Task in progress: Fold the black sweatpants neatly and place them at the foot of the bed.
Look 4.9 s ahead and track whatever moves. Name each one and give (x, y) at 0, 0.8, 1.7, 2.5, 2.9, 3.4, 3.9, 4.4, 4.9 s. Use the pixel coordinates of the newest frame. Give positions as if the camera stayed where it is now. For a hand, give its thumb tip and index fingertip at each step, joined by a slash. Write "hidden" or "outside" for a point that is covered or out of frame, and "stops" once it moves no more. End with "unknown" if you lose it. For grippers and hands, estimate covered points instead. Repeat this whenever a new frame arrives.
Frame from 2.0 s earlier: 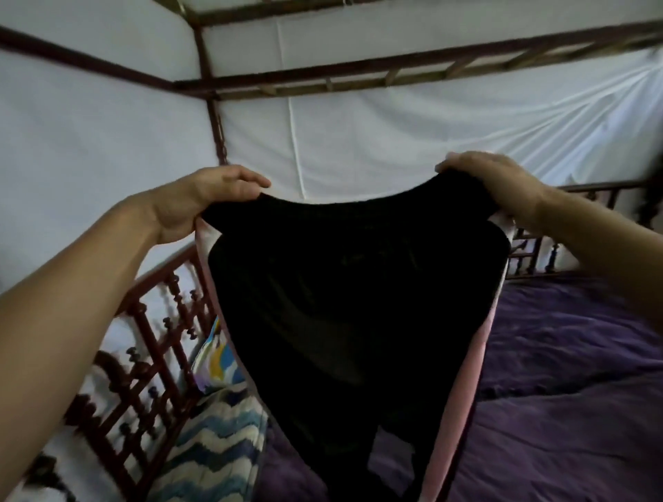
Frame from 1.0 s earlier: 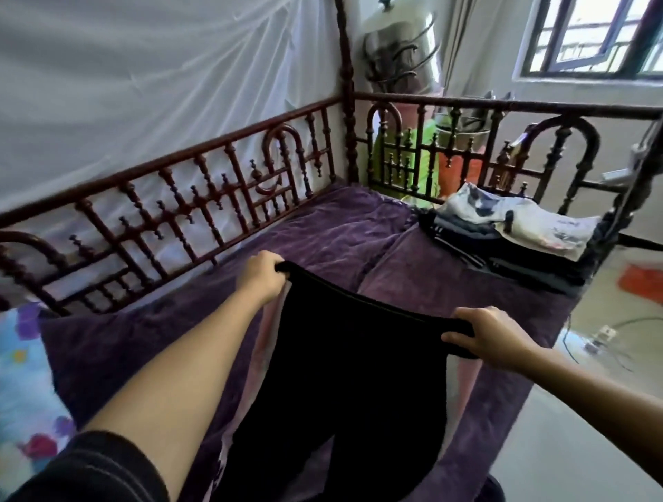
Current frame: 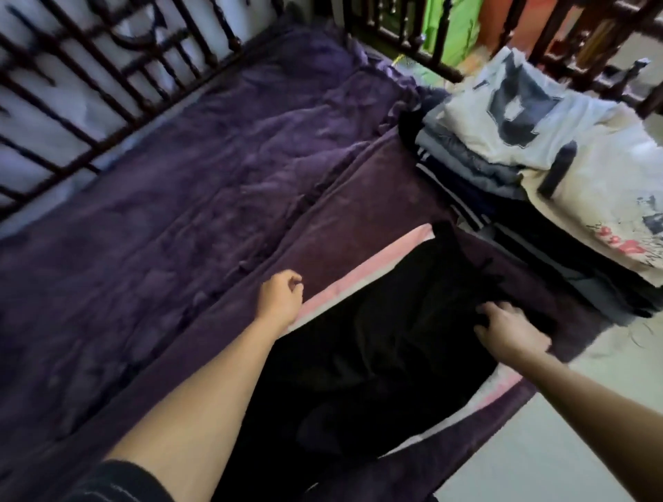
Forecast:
black sweatpants with pink side stripes: (383, 362) (265, 427) (245, 419) (323, 390) (335, 419) (296, 422) (310, 432) (316, 406) (342, 383)
left hand: (298, 287)/(300, 282) outside/(156, 491) outside outside outside outside outside (401, 498)/(396, 457) (415, 453)/(406, 433)
right hand: (476, 326)/(480, 308) (224, 396)/(214, 370) (227, 495)/(227, 463) (341, 497)/(333, 474) (314, 464)/(321, 457) outside/(296, 482) outside (496, 416)/(468, 371) (517, 385)/(489, 354)

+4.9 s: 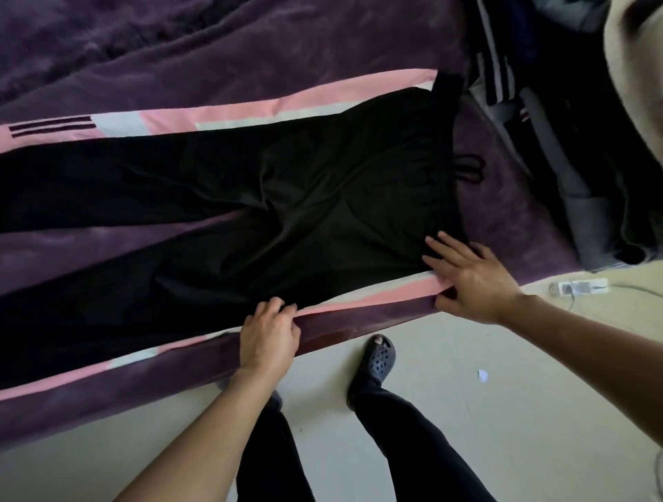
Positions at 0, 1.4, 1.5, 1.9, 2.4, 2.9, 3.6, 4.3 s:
black sweatpants with pink side stripes: (238, 217) (253, 174) (226, 167) (218, 171) (94, 163) (101, 165) (208, 156) (254, 163)
left hand: (290, 320)/(292, 301) (212, 153)/(211, 123) (184, 178)/(178, 150) (56, 372)/(39, 335) outside outside (153, 213)/(143, 183) (275, 206)/(277, 177)
right hand: (437, 298)/(426, 258) (393, 139)/(397, 106) (376, 136)/(378, 101) (189, 183)/(169, 158) (155, 110)/(173, 111) (76, 200)/(95, 155) (202, 208)/(218, 172) (405, 117)/(421, 115)

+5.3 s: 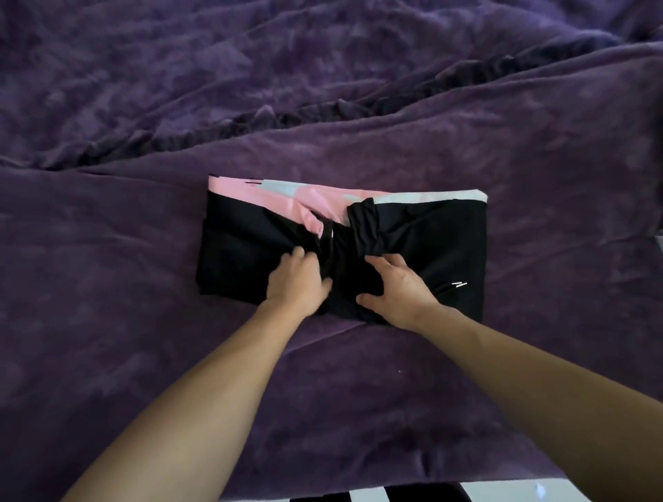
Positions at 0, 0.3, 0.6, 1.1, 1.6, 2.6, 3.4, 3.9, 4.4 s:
black sweatpants with pink side stripes: (342, 254) (342, 254) (345, 249) (261, 238) (281, 242) (324, 346) hidden outside outside
left hand: (329, 272)/(312, 264) (359, 266)/(349, 236) (350, 266)/(347, 237) (146, 276)/(151, 266) (253, 222)/(256, 192) (253, 362)/(289, 308) unknown
right hand: (358, 297)/(368, 254) (453, 251)/(485, 229) (441, 233)/(458, 225) (206, 237)/(228, 211) (300, 220)/(317, 192) (389, 395)/(358, 329) unknown

